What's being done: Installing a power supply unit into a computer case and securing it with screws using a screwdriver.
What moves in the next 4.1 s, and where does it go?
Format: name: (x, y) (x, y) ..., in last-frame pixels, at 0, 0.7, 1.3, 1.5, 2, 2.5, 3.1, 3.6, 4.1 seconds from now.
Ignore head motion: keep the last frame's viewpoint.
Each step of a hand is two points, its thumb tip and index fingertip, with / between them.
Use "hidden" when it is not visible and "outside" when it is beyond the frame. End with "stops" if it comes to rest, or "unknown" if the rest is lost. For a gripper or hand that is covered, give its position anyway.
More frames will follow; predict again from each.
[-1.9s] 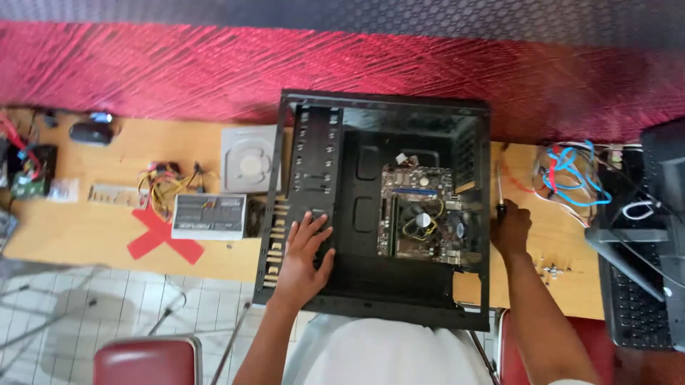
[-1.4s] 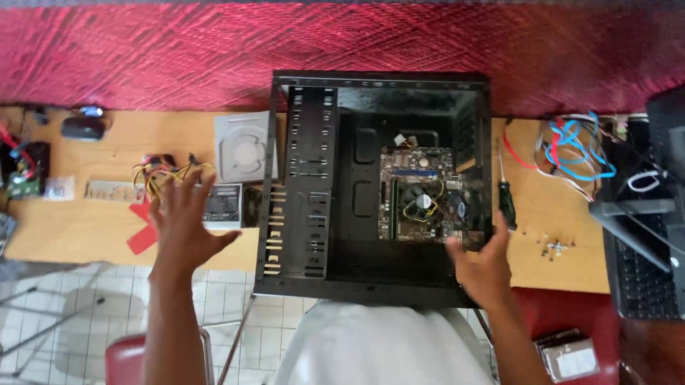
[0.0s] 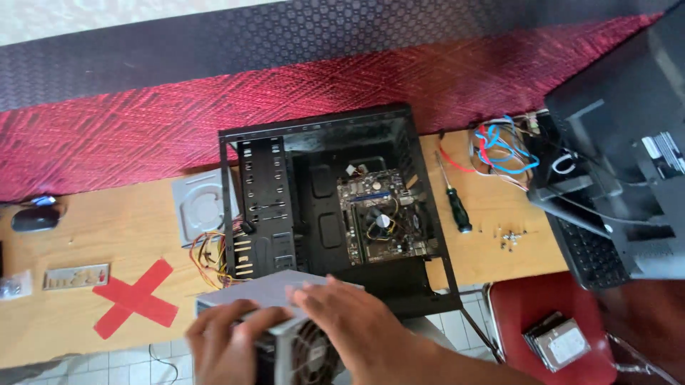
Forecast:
gray power supply unit with cables: (273, 326) (286, 334) (311, 331) (326, 327) (329, 309) (325, 306) (422, 292) (424, 285) (427, 260)
left hand: (296, 332)/(282, 307) (209, 301)/(236, 279) (210, 293)/(245, 276) (190, 288)/(201, 276) (211, 237)/(218, 224) (189, 273)/(142, 247) (312, 203)/(312, 180) (322, 209)/(337, 210) (316, 170)/(305, 160)
right hand: outside/(296, 297) outside/(315, 340) (382, 363)/(353, 305) (385, 360)/(368, 298) (367, 338)/(368, 267) (358, 339)/(357, 269) (430, 329)/(449, 259) (447, 331)/(457, 258) (443, 305)/(466, 236)

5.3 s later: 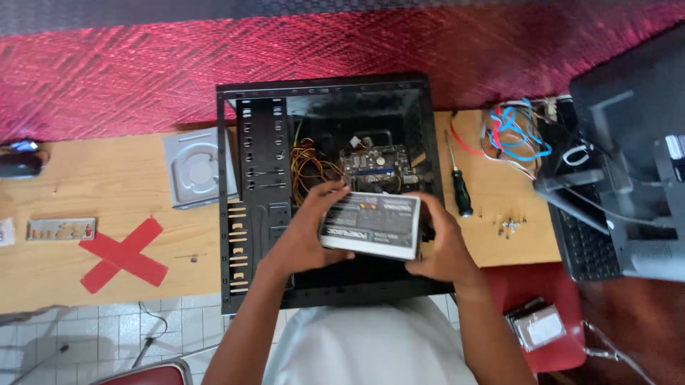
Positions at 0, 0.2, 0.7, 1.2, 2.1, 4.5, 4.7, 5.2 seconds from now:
gray power supply unit with cables: (370, 226) (368, 227) (375, 236) (379, 247) (380, 259) (386, 258) (386, 258) (391, 261)
left hand: (356, 257)/(348, 188) (347, 255)/(351, 191) (358, 266)/(359, 204) (367, 278)/(360, 218) (337, 207)/(344, 205) (289, 344)/(295, 346) (333, 274)/(332, 251) (377, 260)/(358, 240)
right hand: (409, 261)/(407, 195) (406, 261)/(399, 196) (393, 266)/(394, 205) (404, 274)/(394, 211) (406, 265)/(401, 237) (454, 347)/(441, 351) (449, 268)/(449, 273) (445, 247)/(445, 240)

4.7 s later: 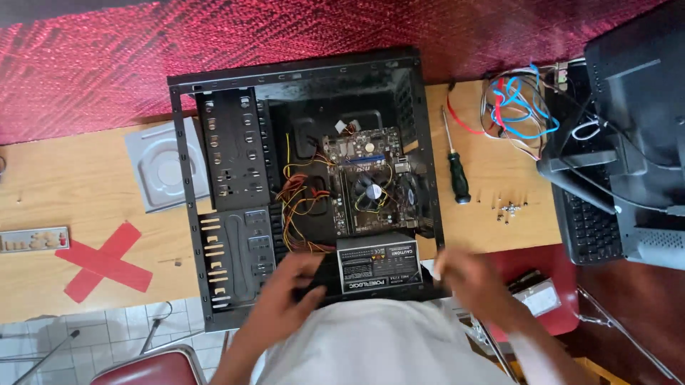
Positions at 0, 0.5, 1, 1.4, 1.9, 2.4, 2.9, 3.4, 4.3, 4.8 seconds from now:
gray power supply unit with cables: (378, 264) (384, 266) (382, 265) (386, 266) (395, 265) (398, 262) (396, 260) (397, 263) (401, 263) (414, 263)
left hand: (320, 290)/(319, 263) (367, 271)/(348, 243) (364, 272)/(353, 246) (386, 272)/(368, 243) (390, 271)/(376, 245) (398, 273)/(371, 239) (396, 274)/(364, 258) (401, 291)/(366, 279) (403, 287)/(371, 271) (387, 265)/(363, 248)
right hand: (445, 276)/(445, 282) (441, 246)/(442, 236) (463, 238)/(449, 232) (422, 272)/(420, 246) (427, 259)/(431, 247) (419, 269)/(433, 245) (430, 291)/(436, 242) (428, 296)/(433, 246) (452, 298)/(443, 254) (469, 290)/(457, 253)

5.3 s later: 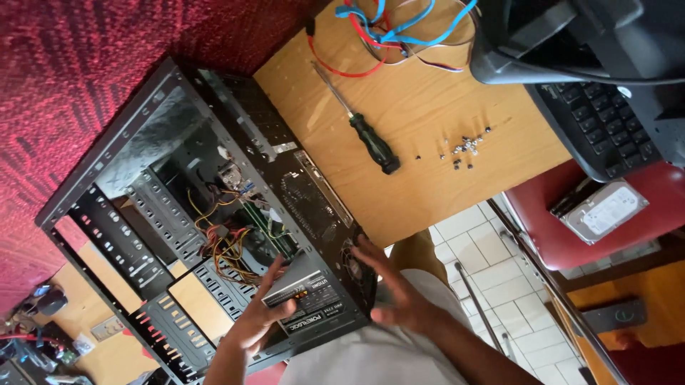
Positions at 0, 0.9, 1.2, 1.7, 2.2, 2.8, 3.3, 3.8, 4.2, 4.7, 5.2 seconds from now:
gray power supply unit with cables: (310, 297) (311, 299) (310, 297) (312, 295) (312, 295) (305, 303) (294, 304) (292, 310) (290, 309) (286, 314) (287, 315)
screwdriver with green and black handle: (359, 123) (359, 123) (359, 123) (359, 123) (359, 123) (359, 123) (359, 116) (481, 125) (418, 156) (389, 136) (470, 67)
left hand: (291, 300)/(288, 260) (288, 302)/(296, 269) (292, 299)/(298, 267) (292, 299)/(299, 269) (290, 297)/(298, 269) (303, 330)/(275, 271) (299, 356)/(259, 279) (292, 363)/(266, 287) (296, 361)/(252, 283) (290, 369)/(252, 286) (290, 368)/(253, 285)
right hand: (372, 311)/(354, 253) (369, 323)/(352, 256) (366, 322)/(353, 252) (369, 323)/(354, 254) (367, 322)/(354, 255) (358, 324)/(346, 258) (353, 154)/(368, 118) (438, 162)/(456, 154) (404, 189)/(408, 181) (382, 165)/(389, 158) (457, 101)/(467, 98)

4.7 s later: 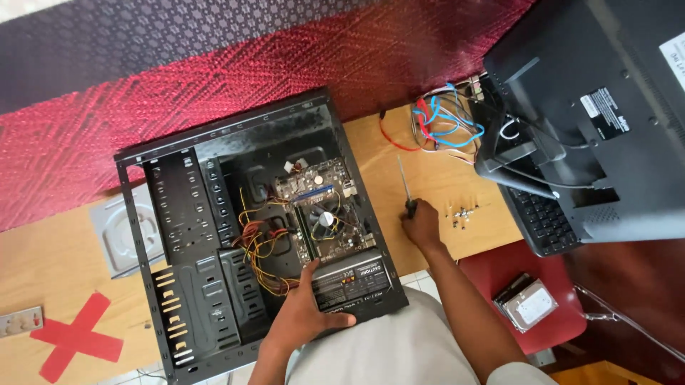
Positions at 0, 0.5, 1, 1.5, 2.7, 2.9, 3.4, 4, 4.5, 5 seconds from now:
screwdriver with green and black handle: (409, 200) (467, 174) (440, 201) (477, 208) (386, 278) (386, 288) (392, 300) (403, 303) (399, 311) (455, 255)
small metal screw: hidden hidden hidden hidden hidden hidden (313, 292) (326, 303) (386, 251) (435, 207)
left hand: (356, 319)/(315, 261) (354, 322)/(315, 261) (358, 322)/(318, 261) (354, 329)/(324, 268) (340, 300)/(314, 289) (318, 298)/(279, 284) (309, 303)/(275, 288) (319, 312)/(317, 314) (342, 302)/(324, 283) (346, 303)/(310, 264)
right hand: (404, 215)/(409, 212) (460, 188)/(465, 189) (440, 216)/(442, 212) (436, 217)/(458, 220) (376, 300)/(377, 288) (382, 302)/(376, 280) (390, 313)/(377, 283) (418, 316)/(410, 299) (413, 321)/(391, 306) (466, 276)/(450, 254)

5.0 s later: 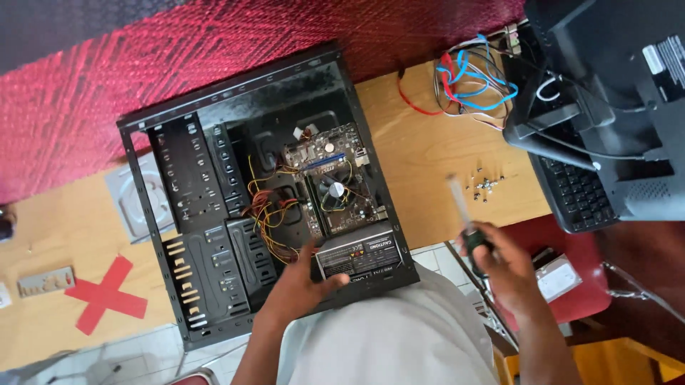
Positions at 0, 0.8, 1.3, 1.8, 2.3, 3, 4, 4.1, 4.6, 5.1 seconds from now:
screwdriver with green and black handle: (470, 230) (446, 255) (432, 250) (430, 248) (452, 236) (466, 229) (468, 218) (467, 214) stops
small metal screw: (451, 178) (436, 221) (416, 212) (412, 209) (411, 218) (410, 229) stops
left hand: (349, 276)/(315, 235) (350, 259)/(337, 236) (352, 252)/(344, 237) (356, 245)/(347, 239) (353, 248)/(347, 238) (351, 249)/(346, 240) (364, 291)/(340, 243) (362, 291)/(338, 243) (357, 295)/(336, 238) (361, 305)/(337, 244)
right hand: (480, 253)/(465, 229) (428, 275)/(442, 262) (417, 268)/(427, 255) (419, 267)/(424, 251) (458, 240)/(447, 232) (470, 232)/(465, 220) (488, 222)/(480, 205) (486, 223)/(478, 205) (484, 223)/(474, 205) (488, 217)/(475, 202)

